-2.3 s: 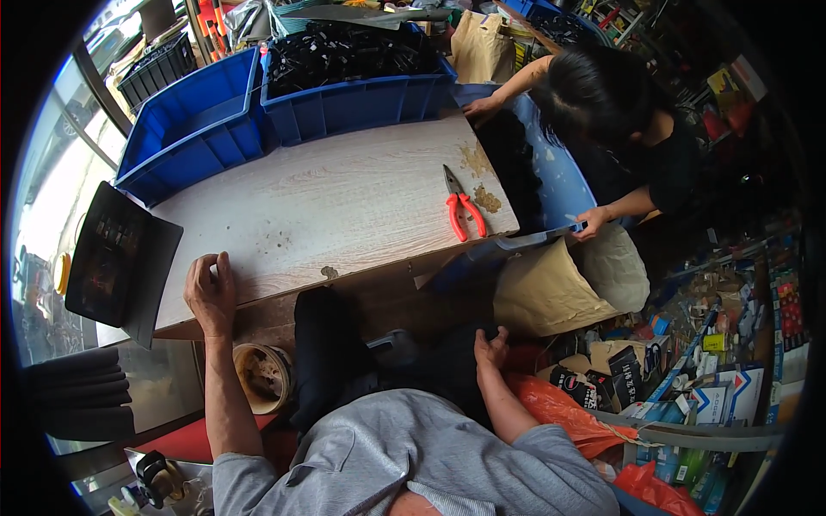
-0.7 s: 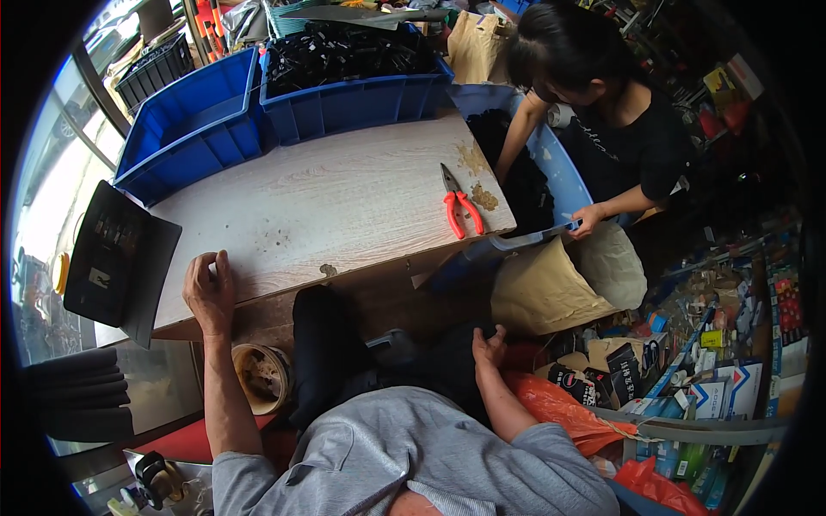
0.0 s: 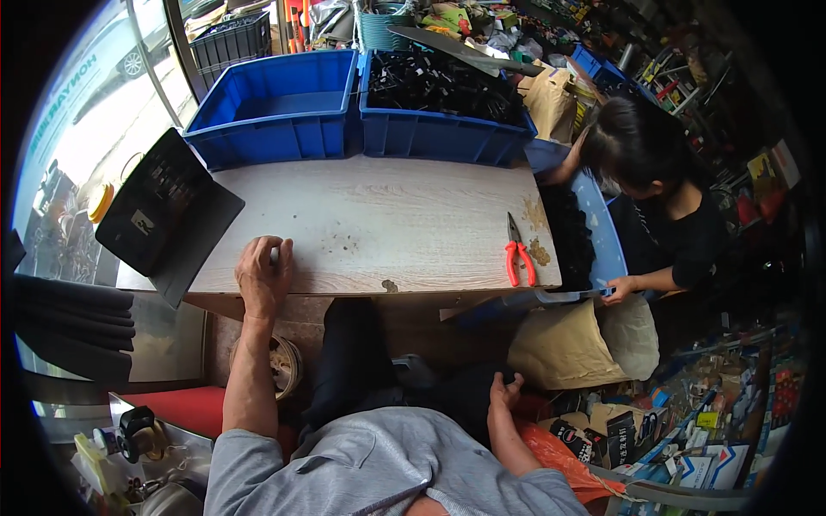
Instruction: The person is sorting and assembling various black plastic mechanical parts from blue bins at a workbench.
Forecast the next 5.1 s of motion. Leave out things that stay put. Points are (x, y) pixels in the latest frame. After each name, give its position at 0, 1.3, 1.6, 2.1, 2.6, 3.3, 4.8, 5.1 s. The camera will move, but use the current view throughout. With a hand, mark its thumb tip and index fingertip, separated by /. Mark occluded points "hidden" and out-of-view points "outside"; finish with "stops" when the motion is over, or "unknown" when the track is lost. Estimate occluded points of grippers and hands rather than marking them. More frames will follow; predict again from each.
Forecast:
handful of black plastic parts: hidden hidden hidden hidden hidden (410, 68) (324, 189) (319, 195)
left hand: (285, 241)/(279, 245) (373, 123)/(350, 89) (413, 94)/(397, 50) (421, 94)/(417, 64) (422, 93)/(421, 73) (415, 70)/(412, 63) (332, 195)/(324, 181) (319, 122)/(315, 113)
right hand: (498, 374)/(518, 373) (498, 259)/(489, 262) (487, 247)/(483, 254) stops

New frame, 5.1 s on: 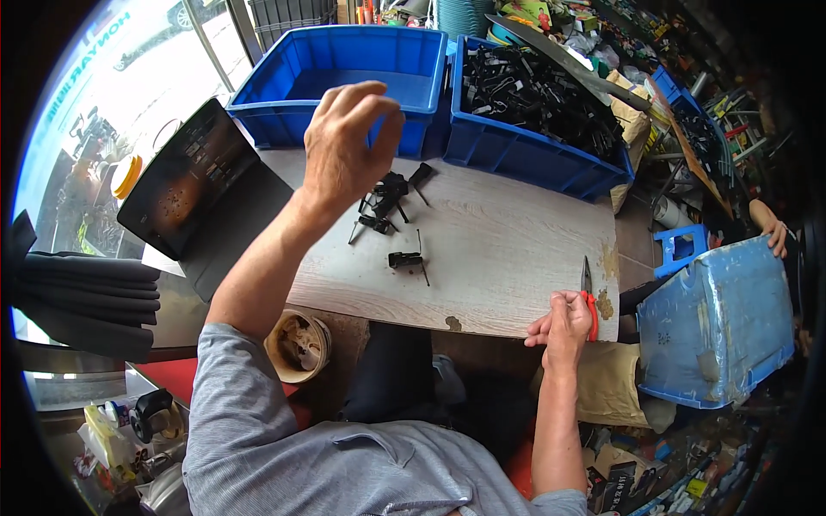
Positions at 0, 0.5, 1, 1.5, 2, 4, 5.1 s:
empty blue plastic bin: (346, 84) (346, 84) (346, 84) (346, 84) (346, 84) (343, 89) (366, 40)
left hand: (398, 118)/(394, 106) (411, 113)/(415, 112) (393, 99)/(384, 108) (414, 92)/(404, 102) (404, 104)/(376, 114) (334, 82)/(330, 108) (326, 99)/(323, 94)

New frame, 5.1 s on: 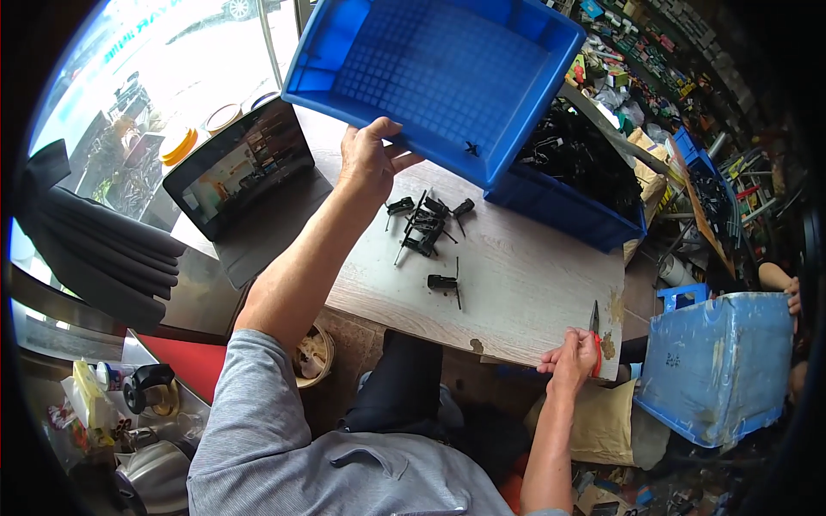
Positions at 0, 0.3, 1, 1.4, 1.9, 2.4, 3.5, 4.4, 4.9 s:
empty blue plastic bin: (432, 75) (434, 91) (468, 156) (487, 163) (503, 176) (512, 189) (530, 235) (528, 221) (555, 207)
small black plastic scrap: (472, 148) (471, 161) (492, 249) (510, 254) hidden hidden (413, 319) hidden hidden
left hand: (394, 123)/(389, 117) (384, 142)/(381, 127) (416, 253)/(401, 213) (449, 364)/(446, 357) (515, 270)/(526, 261) (514, 273)/(511, 270) (404, 326)/(410, 311) (270, 333)/(270, 325) (356, 303)/(344, 277)
right hand: (572, 328)/(567, 331) (573, 328)/(568, 329) (573, 287)/(571, 257) (581, 281)/(582, 253) (583, 297)/(588, 272) (580, 299)/(578, 290) (602, 303)/(610, 282) (603, 290)/(607, 274) (626, 292)/(625, 272)

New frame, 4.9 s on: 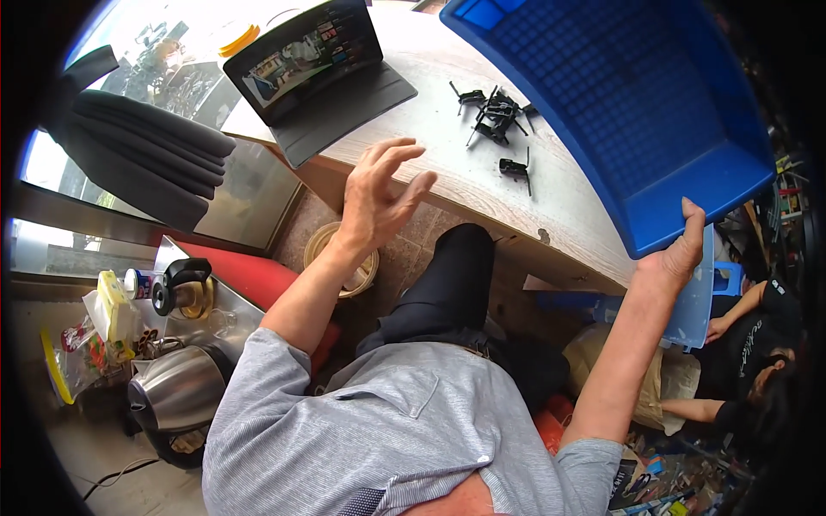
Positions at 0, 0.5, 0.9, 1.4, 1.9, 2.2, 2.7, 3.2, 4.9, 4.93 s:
empty blue plastic bin: (626, 103) (649, 110) (650, 112) (655, 109) (684, 131) (684, 138) (676, 130) (662, 133) (661, 183) (661, 182)
handful of black plastic parts: (497, 119) (515, 130) (523, 146) (531, 156) stops
left hand: (431, 175)/(420, 149) (528, 148)/(518, 111) (558, 158)/(544, 119) (557, 131)/(546, 115) (522, 101)/(515, 101) (524, 105)/(516, 106) (523, 112)/(518, 112) (519, 109)/(513, 109) (517, 105)/(509, 101) (516, 105)/(508, 101)
right hand: (687, 197)/(683, 189) (703, 214)/(697, 202) (701, 213)/(696, 204) (706, 214)/(699, 208) (722, 233)/(718, 229) (719, 238)/(713, 229) (713, 238)/(706, 229) (702, 237)/(699, 229) (705, 254)/(702, 246) (704, 253)/(701, 245)

